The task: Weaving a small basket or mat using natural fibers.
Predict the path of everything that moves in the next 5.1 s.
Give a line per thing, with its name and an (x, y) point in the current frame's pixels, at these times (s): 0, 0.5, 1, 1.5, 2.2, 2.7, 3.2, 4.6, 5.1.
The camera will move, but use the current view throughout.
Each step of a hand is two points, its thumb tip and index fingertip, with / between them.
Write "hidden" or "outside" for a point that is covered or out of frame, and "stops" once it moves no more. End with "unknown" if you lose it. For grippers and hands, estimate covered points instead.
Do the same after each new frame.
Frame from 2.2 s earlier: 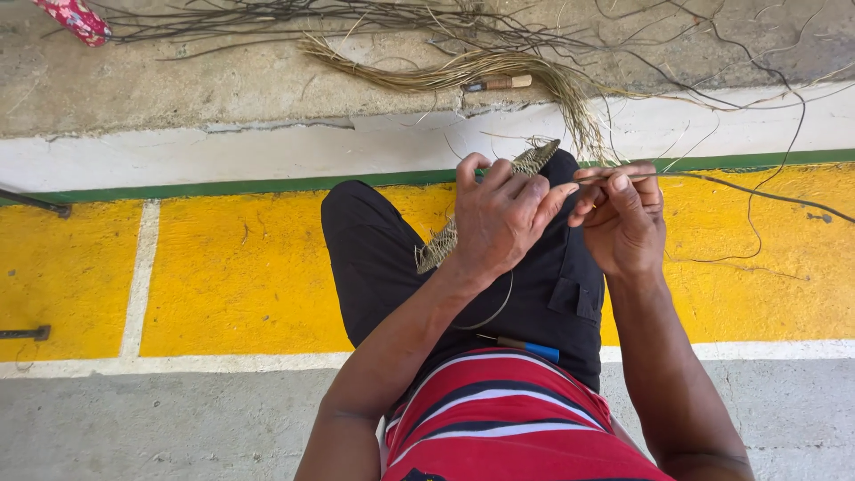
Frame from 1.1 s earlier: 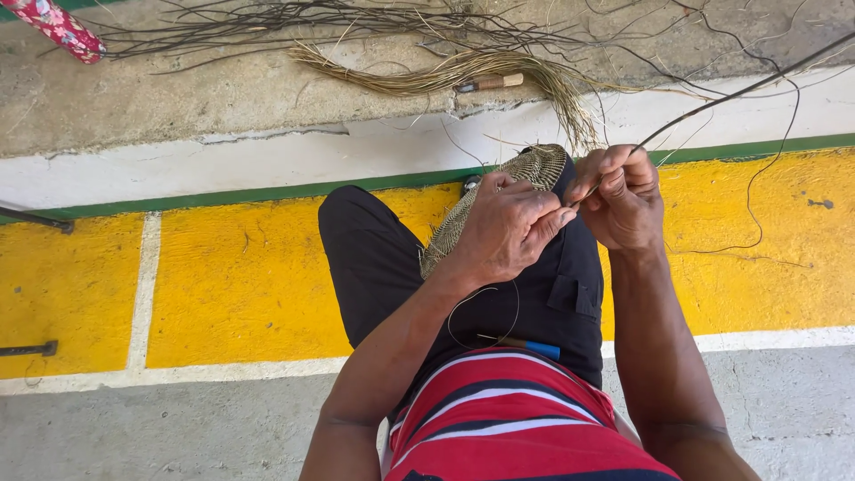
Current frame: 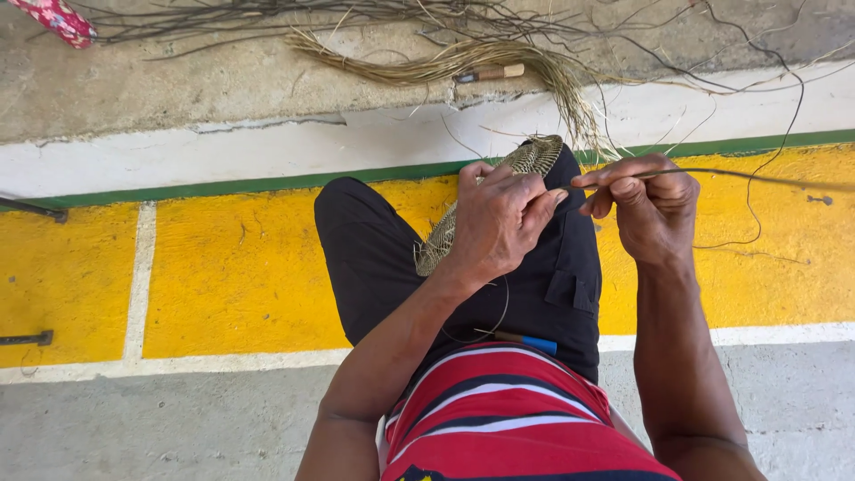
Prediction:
oval woven basket: (488, 203) (511, 182) (515, 181) (514, 184) (513, 182) (517, 185) (512, 185) (512, 190) (505, 196)
long dark vine strand: (681, 170) (659, 121) (624, 114) (626, 145) (615, 120) (617, 114) (646, 104) (636, 120) (631, 123)
thin pale fiber strand: (500, 318) (554, 293) (560, 299) (557, 301) (558, 298) (546, 310) (545, 308) (539, 312) (533, 317)
left hand: (565, 198)/(544, 203) (543, 226)/(530, 214) (548, 216)/(538, 215) (549, 217)/(538, 219) (547, 220)/(535, 225) (542, 216)/(530, 220) (540, 225)/(530, 225) (551, 219)/(534, 221) (565, 212)/(550, 212)
right hand: (625, 178)/(613, 180) (623, 139)/(616, 154) (574, 162)/(567, 172) (586, 169)/(570, 168) (591, 151)/(572, 146) (599, 135)/(588, 123) (618, 127)/(608, 109) (608, 139)/(590, 146) (601, 156)/(589, 166)

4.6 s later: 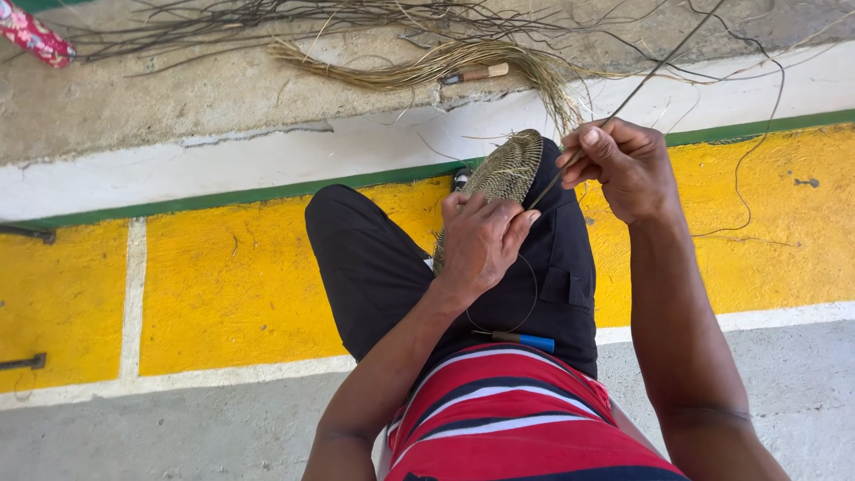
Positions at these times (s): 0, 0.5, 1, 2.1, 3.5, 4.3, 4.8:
oval woven basket: (497, 190) (491, 196) (492, 189) (495, 189) (474, 194) (472, 196) (465, 197)
long dark vine strand: (615, 114) (610, 118) (621, 133) (660, 83) (684, 54) (691, 45) (704, 43)
thin pale fiber strand: (530, 310) (524, 315) (515, 316) (522, 311) (489, 285) (486, 288) hidden
left hand: (537, 216)/(520, 219) (550, 209)/(536, 210) (539, 203)/(522, 203) (526, 226)/(512, 227) (583, 165)/(587, 183) (581, 161)/(584, 185) (579, 149)/(582, 152)
right hand: (589, 134)/(572, 142) (582, 151)/(572, 162) (591, 155)/(577, 165) (679, 45)/(670, 52) (649, 77)/(643, 44) (652, 72)/(637, 72) (675, 53)/(660, 74)

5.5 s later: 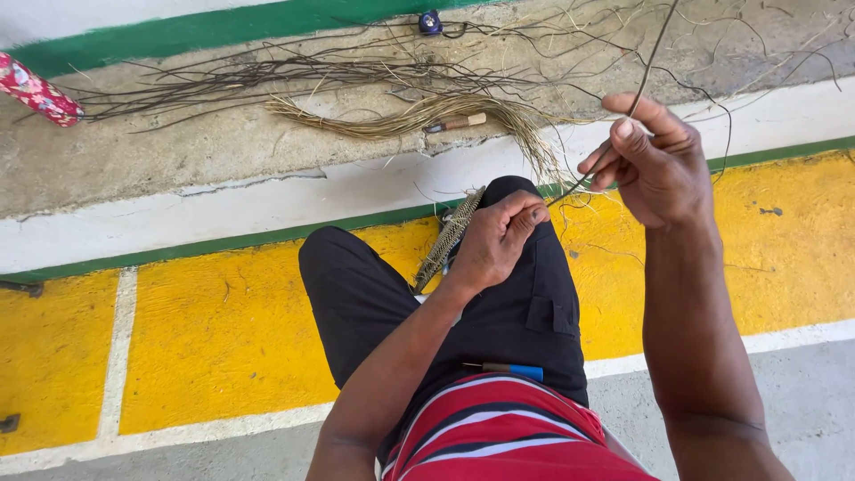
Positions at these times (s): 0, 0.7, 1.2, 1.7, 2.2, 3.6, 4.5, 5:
long dark vine strand: (632, 110) (644, 129) (635, 123) (652, 129) (638, 126) (610, 150) (479, 153) (426, 202)
left hand: (542, 211)/(544, 214) (531, 216)/(536, 228) (536, 225)/(540, 241) (536, 224)/(539, 240) (534, 210)/(535, 211) (527, 219)/(527, 219) (473, 173)/(483, 182) (405, 99)/(420, 111)
right hand: (622, 125)/(605, 109) (626, 162)/(608, 129) (624, 155)/(614, 128) (666, 128)/(650, 109) (608, 145)/(599, 154) (570, 166)/(553, 174) (543, 195)/(527, 191) (444, 265)/(454, 243)

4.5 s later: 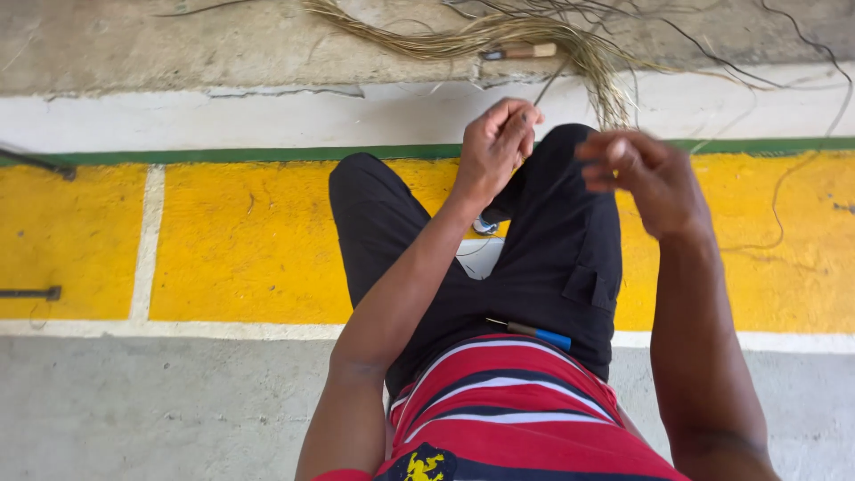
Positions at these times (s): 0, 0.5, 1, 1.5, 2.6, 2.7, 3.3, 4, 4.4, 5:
oval woven basket: (475, 190) (470, 191) (464, 141) (487, 195) (486, 211) (487, 211) (484, 191) (473, 170) (468, 178) (467, 182)
long dark vine strand: (545, 88) (472, 140) (451, 67) (262, 104) (316, 192) (308, 190) (263, 119) (316, 95) (304, 101) (306, 115)
thin pale fiber strand: hidden hidden (516, 106) (570, 121) (554, 159) (578, 156) (592, 138) (549, 111) (527, 97) (555, 157)
left hand: (534, 112)/(542, 125) (469, 8)/(484, 26) outside/(283, 19) (506, 176)/(513, 158) (505, 203)/(487, 195) (504, 197)/(489, 182) (504, 167)/(508, 154) (488, 114)/(516, 99) (491, 126)/(515, 109) (490, 142)/(514, 119)
right hand: (611, 149)/(591, 142) (477, 213)/(490, 190) (535, 144)/(533, 130) (559, 196)/(557, 179) (522, 198)/(542, 191) (527, 197)/(542, 185) (533, 116)/(532, 120) (638, 109)/(670, 90) (532, 132)/(545, 128) (517, 144)/(525, 140)

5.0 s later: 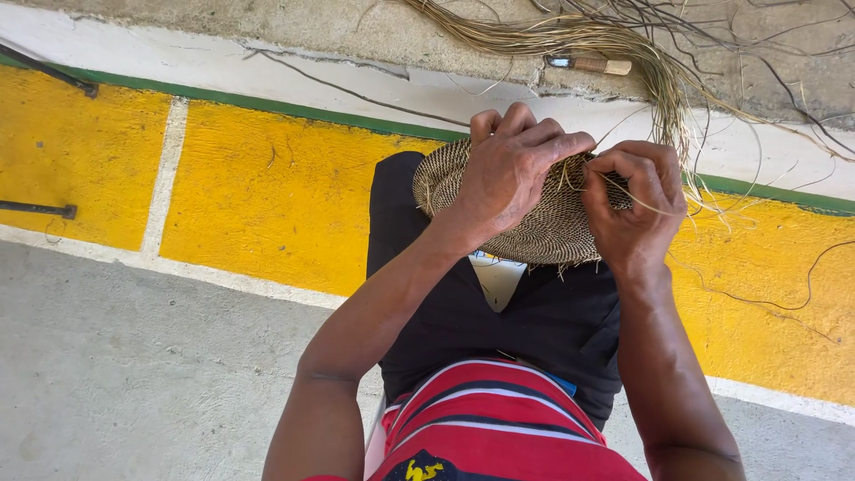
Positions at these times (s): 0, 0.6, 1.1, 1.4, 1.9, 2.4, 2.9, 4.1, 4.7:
oval woven basket: (524, 198) (528, 205) (531, 215) (525, 221) (528, 219) (540, 222) (548, 217) (545, 207) (539, 207)
long dark vine strand: (367, 99) (364, 101) (355, 111) (358, 119) (364, 88) (366, 103) (387, 107) stops
thin pale fiber strand: (628, 191) (631, 206) (617, 217) (603, 140) (640, 257) (607, 285) (609, 223) (638, 111) (646, 91)
left hand: (557, 159)/(591, 140) (565, 167)/(581, 149) (567, 180)/(572, 166) (558, 195)/(571, 182) (565, 196)/(569, 182) (561, 207)/(597, 197) (571, 195)/(605, 183) (565, 170)/(594, 157) (564, 170)/(595, 155)
right hand: (587, 168)/(598, 167) (583, 180)/(598, 175) (584, 194)/(601, 189) (586, 209)/(599, 199) (615, 172)/(626, 173) (593, 188)/(576, 178) (617, 154)/(606, 133) (759, 109)/(790, 103) (629, 174)/(649, 173)

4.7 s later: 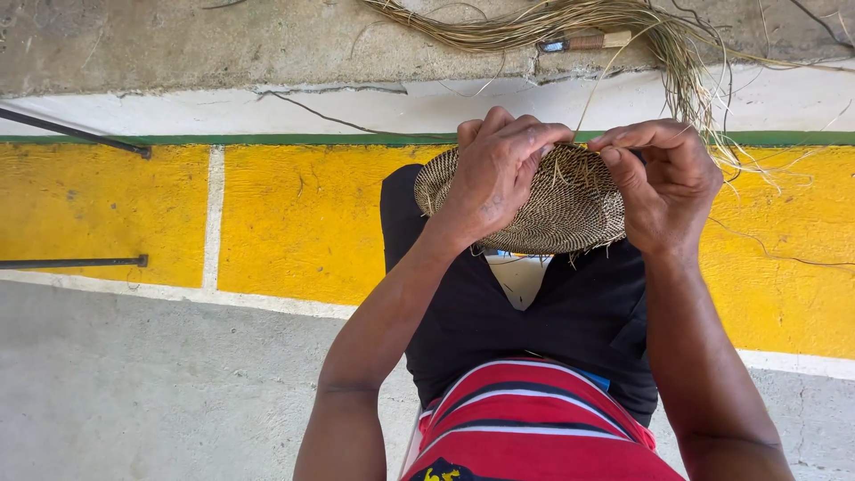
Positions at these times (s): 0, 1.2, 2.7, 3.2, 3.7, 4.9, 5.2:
oval woven basket: (524, 196) (523, 210) (527, 204) (529, 195) (536, 206) (511, 205) (514, 212)
long dark vine strand: (358, 127) (338, 145) (354, 137) (361, 125) (358, 133) (328, 126) (327, 136)
thin pale fiber strand: (608, 64) (668, 146) (559, 136) (567, 30) (606, 70) (645, 151) (633, 143)
left hand: (543, 156)/(571, 136) (543, 175)/(546, 159) (546, 153)/(549, 148) (542, 149)/(548, 146) (549, 154)/(564, 146) (532, 163)/(552, 136) (532, 177)/(533, 158)
right hand: (606, 150)/(626, 147) (586, 154)/(576, 151) (565, 111)/(547, 108) (510, 32)/(506, 45) outside/(714, 17) (551, 175)/(557, 164) (574, 172)/(572, 154)

